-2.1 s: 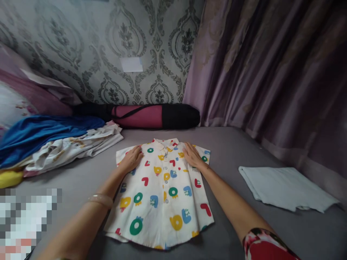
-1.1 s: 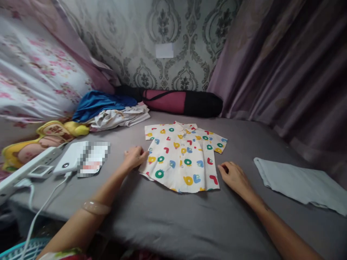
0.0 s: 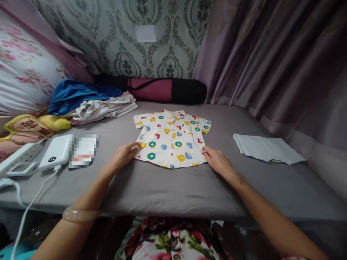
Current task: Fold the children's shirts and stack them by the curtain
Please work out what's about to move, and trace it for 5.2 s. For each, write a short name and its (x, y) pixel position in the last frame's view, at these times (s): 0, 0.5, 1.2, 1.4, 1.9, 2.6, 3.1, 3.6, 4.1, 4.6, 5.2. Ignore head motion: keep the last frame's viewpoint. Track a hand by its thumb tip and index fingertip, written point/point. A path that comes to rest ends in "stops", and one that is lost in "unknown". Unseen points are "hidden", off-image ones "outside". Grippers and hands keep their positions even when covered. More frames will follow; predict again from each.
left hand: (138, 148)/(141, 146) (146, 132)/(141, 134) (146, 130)/(148, 125) (142, 129)/(143, 125) (151, 127)/(153, 120) (214, 130)/(210, 128) (212, 126)/(213, 126) (207, 120)/(207, 120) (191, 109)/(191, 109) (178, 114)/(177, 116) (177, 120)/(176, 114)
right hand: (205, 154)/(202, 150) (192, 141)/(190, 141) (181, 135)/(183, 129) (184, 135)/(187, 129) (192, 142)/(194, 134) (207, 146)/(206, 148) (209, 148)/(205, 148) (206, 147)/(206, 150) (199, 147)/(200, 138) (197, 156)/(188, 143) (195, 145)/(189, 147)

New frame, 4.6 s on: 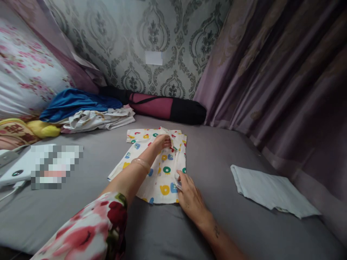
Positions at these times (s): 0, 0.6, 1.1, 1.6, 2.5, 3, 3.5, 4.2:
left hand: (173, 135)/(171, 136) (169, 141)/(170, 135) (180, 184)/(180, 171) (179, 184)/(179, 170) (170, 176)/(169, 163) (168, 172)/(169, 163) (162, 168)/(165, 161) (157, 164)/(163, 162)
right hand: (184, 190)/(176, 172) (182, 178)/(175, 177) (177, 149)/(179, 143) (174, 139)/(180, 135) (171, 135)/(178, 132) (168, 137)/(173, 133) (164, 138)/(169, 133) (166, 137)/(168, 133)

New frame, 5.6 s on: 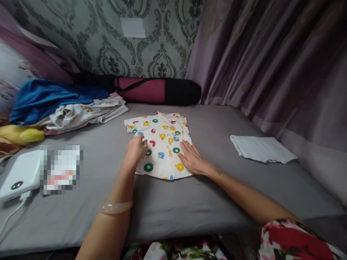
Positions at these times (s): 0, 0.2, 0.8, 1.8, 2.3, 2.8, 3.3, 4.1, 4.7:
white child's shirt with colorful letters: (162, 145) (162, 145) (161, 147) (159, 145) (163, 147) (170, 147) (169, 146) stops
left hand: (145, 141)/(145, 138) (138, 143)/(135, 142) (137, 144)/(133, 150) (138, 145)/(133, 149) (147, 142)/(142, 146) (156, 138)/(150, 146) (153, 141)/(152, 144) (159, 164)/(158, 145) (160, 165)/(158, 145)
right hand: (178, 154)/(181, 143) (178, 161)/(180, 148) (154, 133)/(156, 138) (131, 121)/(131, 121) (153, 111)/(150, 108) (172, 120)/(171, 117) (159, 119)/(158, 116) (151, 119)/(152, 116) unknown

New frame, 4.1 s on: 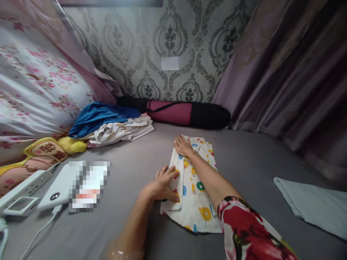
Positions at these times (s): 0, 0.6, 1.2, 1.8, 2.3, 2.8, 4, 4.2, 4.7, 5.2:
left hand: (180, 204)/(180, 175) (181, 204)/(180, 175) (176, 174)/(176, 168) (162, 163)/(166, 162) (162, 163)/(164, 161) (163, 164)/(165, 163) (178, 177)/(181, 174) (178, 177)/(181, 173) (188, 187)/(181, 169) (190, 197)/(181, 170)

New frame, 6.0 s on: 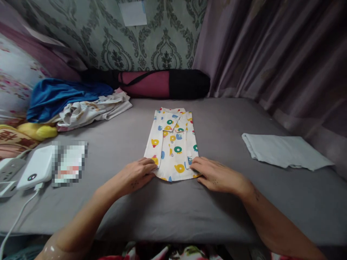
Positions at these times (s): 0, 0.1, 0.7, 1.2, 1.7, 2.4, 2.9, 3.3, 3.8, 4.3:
white child's shirt with colorful letters: (172, 145) (172, 145) (173, 145) (172, 141) (173, 134) stops
left hand: (153, 174)/(160, 170) (151, 174)/(159, 171) (144, 167)/(156, 162) (147, 155)/(151, 156) (148, 149)/(147, 151) (146, 149)/(147, 144) (152, 150)/(156, 146) (147, 147)/(154, 143) (144, 145)/(149, 143) (139, 146)/(146, 141)
right hand: (200, 178)/(193, 176) (200, 177)/(193, 177) (203, 168)/(194, 168) (200, 159)/(194, 163) (198, 151)/(199, 155) (198, 147)/(199, 152) (177, 157)/(168, 146) (176, 155)/(168, 146) (166, 157)/(157, 147) (152, 155)/(146, 146)

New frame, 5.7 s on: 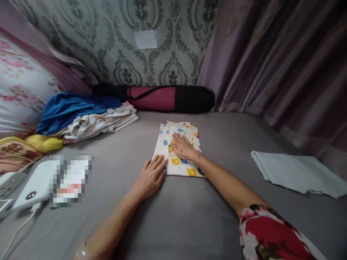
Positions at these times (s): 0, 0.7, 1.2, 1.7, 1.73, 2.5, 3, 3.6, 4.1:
white child's shirt with colorful letters: (179, 149) (179, 149) (179, 149) (179, 146) (179, 147) (182, 158) (182, 162) (180, 154) (179, 153)
left hand: (165, 171)/(168, 161) (167, 174)/(169, 160) (168, 175)/(170, 168) (170, 170)/(168, 167) (170, 171)/(168, 167) (152, 180)/(163, 176) (160, 165)/(160, 161) (162, 143)/(161, 146) (162, 141)/(161, 142)
right hand: (171, 144)/(173, 135) (174, 134)/(175, 128) (177, 183)/(173, 166) (198, 170)/(186, 160) (199, 170)/(186, 160) (215, 184)/(195, 181) (211, 170)/(211, 174) (204, 151)/(203, 140) (200, 151)/(197, 144)

